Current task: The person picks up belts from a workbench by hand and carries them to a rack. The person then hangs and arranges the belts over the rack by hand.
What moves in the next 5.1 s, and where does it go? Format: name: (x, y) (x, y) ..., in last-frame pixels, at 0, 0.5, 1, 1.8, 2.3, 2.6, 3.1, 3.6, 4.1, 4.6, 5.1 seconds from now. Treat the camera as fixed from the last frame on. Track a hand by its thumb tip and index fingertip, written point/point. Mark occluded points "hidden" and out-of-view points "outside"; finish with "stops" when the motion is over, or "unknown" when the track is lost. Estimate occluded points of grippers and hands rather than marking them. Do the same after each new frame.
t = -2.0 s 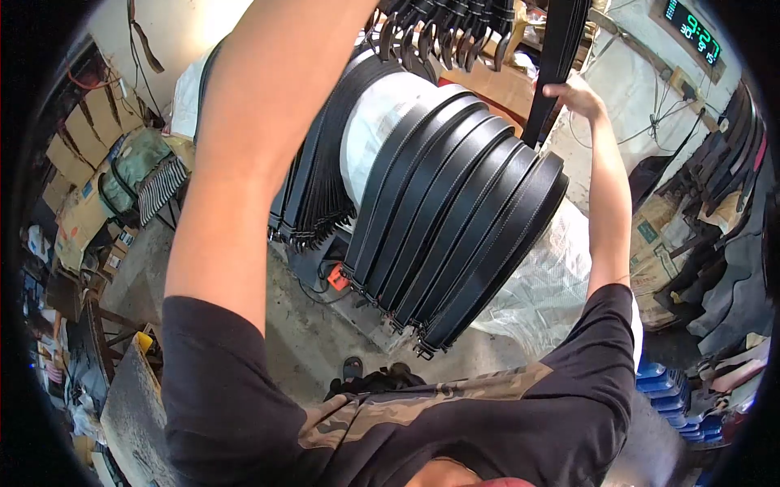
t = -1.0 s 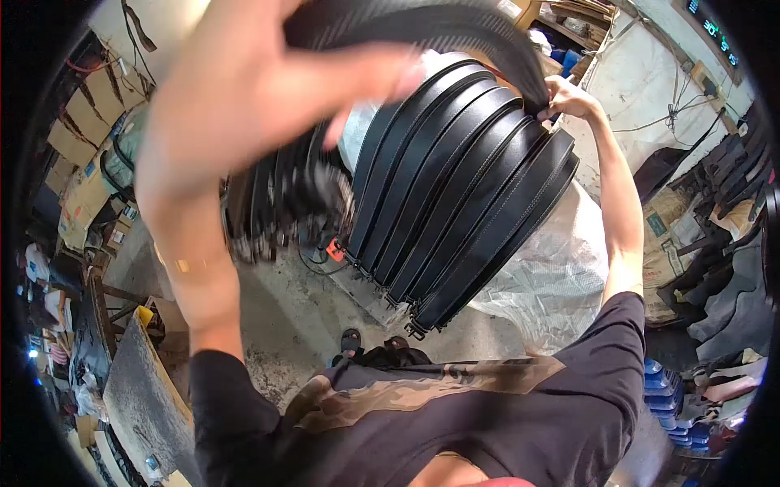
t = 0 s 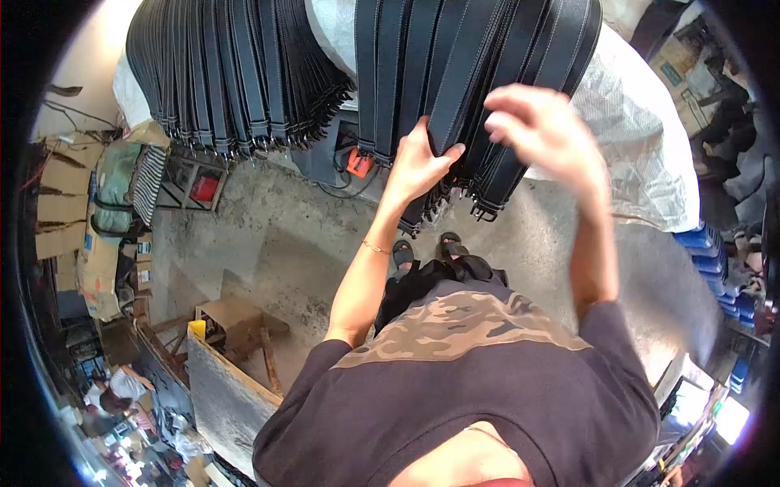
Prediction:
bundle of black leather belts: (467, 61) (466, 64) (482, 39) (474, 15) outside outside (426, 6) (410, 44) (384, 77) (402, 82) (417, 80)
left hand: (463, 148)/(442, 131) (445, 155)/(434, 122) (449, 152)/(446, 118) (452, 136)/(432, 111) (439, 115)/(414, 88) (410, 103)/(380, 76) (410, 114)/(386, 91) (406, 166)/(386, 144) (393, 198)/(375, 177) (405, 196)/(391, 180) (412, 194)/(412, 187)
right hand: (494, 122)/(490, 102) (447, 177)/(471, 149) (439, 161)/(469, 138) outside outside outside outside outside (527, 60)/(514, 38) (405, 220)/(408, 205) (408, 246)/(414, 238)

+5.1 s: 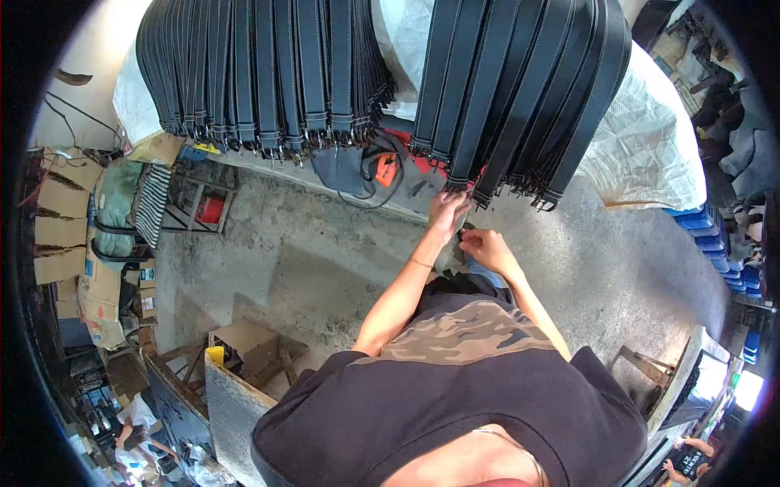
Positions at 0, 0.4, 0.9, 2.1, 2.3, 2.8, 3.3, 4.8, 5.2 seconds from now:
bundle of black leather belts: (485, 79) (485, 69) outside stops
left hand: (462, 193)/(461, 186) (458, 184)/(455, 182) (512, 174)/(489, 149) (512, 165)/(490, 146) (517, 167)/(488, 147) (577, 79)/(551, 37) (546, 60)/(533, 32) unknown
right hand: (463, 245)/(466, 237) (461, 249)/(462, 240) (505, 204)/(485, 194) (490, 200)/(482, 199) (488, 225)/(482, 230) (549, 259)/(544, 261) (624, 281)/(620, 282) (628, 122)/(625, 123) (619, 82)/(613, 83)

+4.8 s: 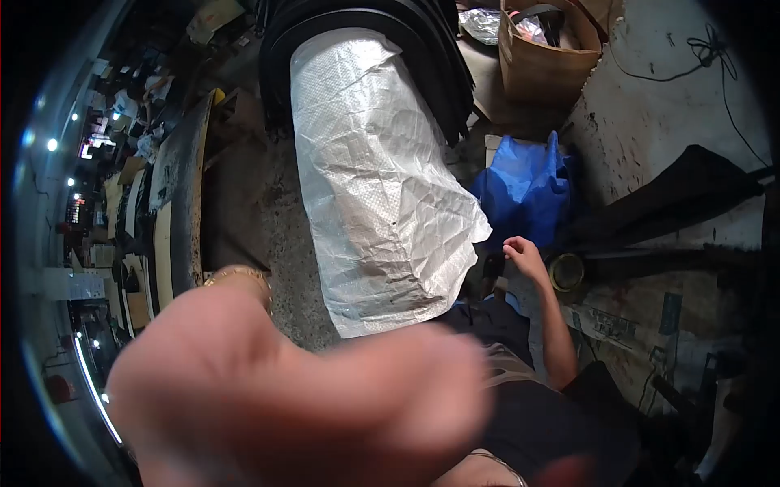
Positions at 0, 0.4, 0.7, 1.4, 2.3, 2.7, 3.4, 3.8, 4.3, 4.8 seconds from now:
bundle of black leather belts: outside outside outside outside outside outside outside outside outside (385, 1)
left hand: (422, 486)/(411, 418) outside outside outside outside unknown
right hand: (504, 249)/(503, 248) (514, 183)/(512, 181) (479, 86)/(482, 73) (460, 74)/(458, 55) (461, 73)/(456, 50) (459, 72)/(452, 51) (471, 58)/(468, 46) (455, 45)/(450, 26) stops

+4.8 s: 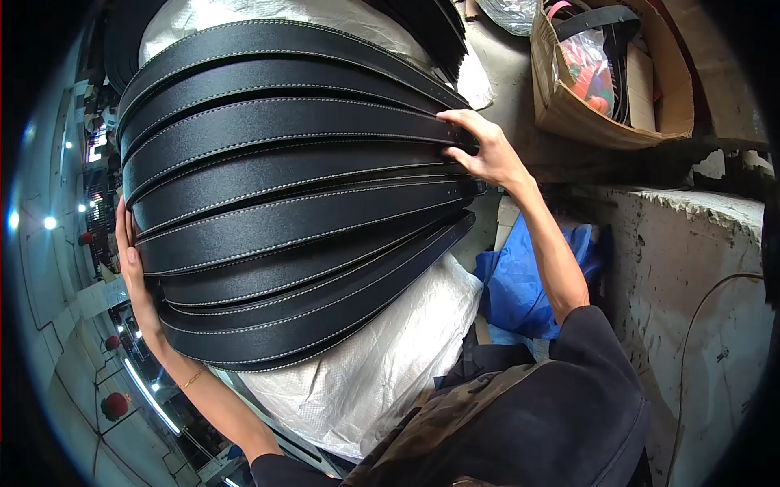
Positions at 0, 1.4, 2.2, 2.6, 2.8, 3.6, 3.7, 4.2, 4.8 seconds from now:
bundle of black leather belts: (286, 117) (268, 125) (290, 116) (282, 116) (272, 117) (270, 117) (267, 119) (222, 124) (222, 124)
left hand: (125, 248)/(119, 200) (129, 248)/(122, 198) (125, 249)/(122, 199) (125, 249)/(122, 197) (125, 245)/(122, 195) (126, 246)/(124, 208) (124, 247)/(121, 207) (123, 244)/(125, 221) (131, 241)/(137, 229)
right hand: (451, 149)/(441, 114) (406, 63)/(402, 24) (464, 151)/(460, 116) (463, 146)/(456, 116) (452, 147)/(449, 111) (452, 145)/(447, 114) (452, 145)/(447, 114) (466, 147)/(468, 113) (455, 200)/(446, 168)

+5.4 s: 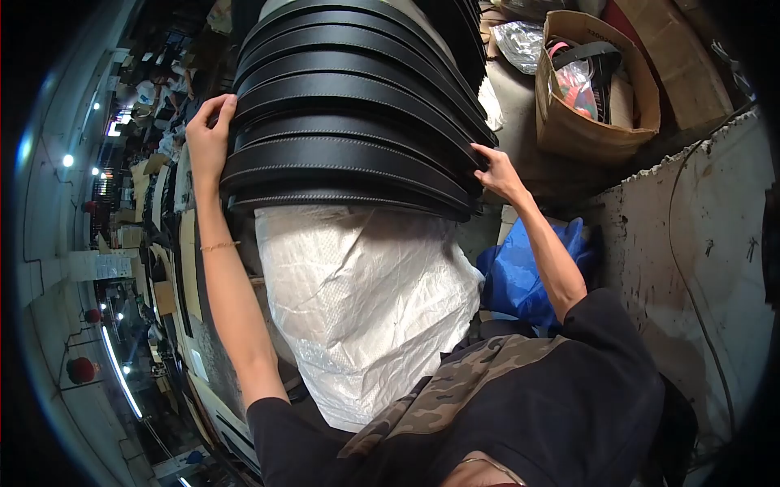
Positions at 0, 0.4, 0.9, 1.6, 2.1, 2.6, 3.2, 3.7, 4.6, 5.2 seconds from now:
bundle of black leather belts: (341, 156) (341, 156) (332, 137) (335, 120) (283, 100) (283, 100) (283, 100) (283, 100) (298, 188) (357, 196)
left hand: (230, 97)/(232, 97) (188, 101)/(203, 112) (266, 175)/(263, 139) (258, 203)/(242, 159) outside outside (233, 335)/(234, 331) (236, 232)/(223, 203) (227, 222)/(230, 200) (196, 217)/(195, 195)
right hand: (475, 173)/(471, 147) (486, 202)/(492, 186) (411, 189)/(404, 156) (431, 195)/(428, 161) (511, 287)/(517, 275) (499, 366)/(497, 364) (412, 367)/(413, 362) (352, 318)/(356, 313) (218, 217)/(237, 206) (326, 114)/(351, 107)

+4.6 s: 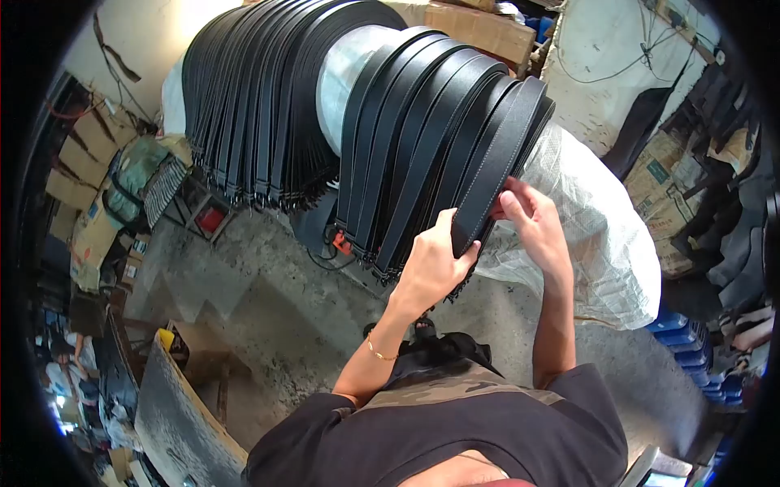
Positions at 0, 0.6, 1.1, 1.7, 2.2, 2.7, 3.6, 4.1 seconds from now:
bundle of black leather belts: (497, 158) (531, 128) (480, 134) (465, 150) (464, 147) (447, 149) (464, 155) (470, 155)
left hand: (475, 243)/(458, 211) (494, 198)/(479, 161) (437, 220)/(424, 187) (430, 235)/(410, 199) (425, 237)/(408, 205) (409, 223)/(389, 185) (419, 243)/(404, 213) (436, 237)/(421, 212)
right hand: (501, 194)/(494, 181) (548, 49)/(533, 58) (514, 45)/(521, 57) (514, 56)/(524, 72) (534, 73)/(508, 57) (530, 77)/(505, 61) (532, 74)/(523, 69) (528, 73)/(520, 68)

